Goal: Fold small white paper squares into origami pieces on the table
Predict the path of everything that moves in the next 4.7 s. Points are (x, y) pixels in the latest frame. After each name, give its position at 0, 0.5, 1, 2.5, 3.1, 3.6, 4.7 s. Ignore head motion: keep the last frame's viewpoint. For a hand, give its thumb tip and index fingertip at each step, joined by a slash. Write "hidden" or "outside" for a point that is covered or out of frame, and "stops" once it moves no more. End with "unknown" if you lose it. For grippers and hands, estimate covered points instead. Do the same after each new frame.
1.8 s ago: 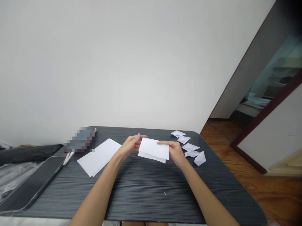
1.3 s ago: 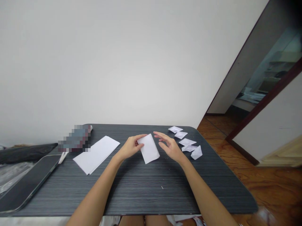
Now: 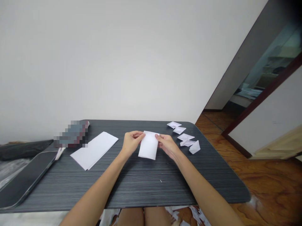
white origami paper sheet: (149, 146) (143, 140) (143, 137) (153, 137) (153, 142) (152, 143) (151, 146)
left hand: (146, 135)/(145, 135) (140, 131)/(139, 132) (136, 128)/(136, 129) (146, 135)/(146, 135) (147, 134)/(150, 141) (146, 135)/(149, 142) (147, 139)/(145, 148)
right hand: (155, 135)/(153, 138) (147, 147)/(147, 147) (150, 143)/(146, 144) (155, 137)/(151, 137) (158, 141)/(152, 139) (157, 142)/(151, 142) (155, 140)/(152, 144)

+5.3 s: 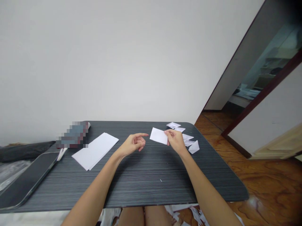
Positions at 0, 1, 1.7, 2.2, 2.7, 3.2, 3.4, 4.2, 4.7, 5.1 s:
white origami paper sheet: (159, 136) (152, 139) (153, 140) (154, 143) (152, 143) (154, 145) (152, 144) (155, 147) (156, 149) (156, 150)
left hand: (148, 143)/(149, 135) (146, 138)/(148, 138) (148, 139)/(148, 140) (148, 141)/(150, 139) (149, 140)/(152, 136) (150, 142)/(153, 138) (147, 140)/(151, 139) (148, 138)/(151, 147) stops
right hand: (163, 132)/(162, 136) (152, 143)/(152, 138) (155, 138)/(158, 138) (154, 139)/(157, 139) (156, 142)/(155, 132) (154, 145)/(152, 130) (156, 147)/(150, 136) (154, 143)/(149, 140) (155, 145)/(149, 144) (156, 148)/(149, 147)

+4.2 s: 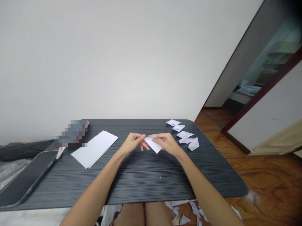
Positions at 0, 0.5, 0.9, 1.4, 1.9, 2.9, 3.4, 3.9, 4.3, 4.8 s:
white origami paper sheet: (154, 144) (156, 146) (156, 148) (156, 146) (155, 149) (151, 143) (150, 145) (146, 147) (147, 145) (150, 149)
left hand: (147, 136)/(150, 144) (149, 139)/(149, 143) (150, 142)/(150, 145) (150, 142)/(151, 145) (151, 143)/(150, 151) (147, 135)/(147, 134) (148, 136)/(147, 136) (150, 140)/(150, 140) (149, 141)/(151, 140) (149, 142)/(150, 137)
right hand: (153, 140)/(148, 138) (155, 143)/(148, 141) (156, 145)/(148, 145) (155, 140)/(152, 143) (154, 142)/(152, 146) (150, 138)/(151, 139) (149, 140)/(150, 141) (148, 143)/(150, 142) (149, 140)/(152, 139) (149, 140)/(152, 139)

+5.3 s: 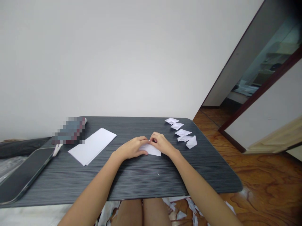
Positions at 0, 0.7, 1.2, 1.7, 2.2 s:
left hand: (148, 154)/(152, 144) (150, 147)/(149, 146) (152, 150)/(152, 147) (145, 142)/(144, 145) (144, 142)/(147, 144)
right hand: (150, 142)/(151, 144) (153, 148)/(148, 144) (155, 147)/(148, 144) (156, 142)/(157, 144) (159, 143)/(154, 145)

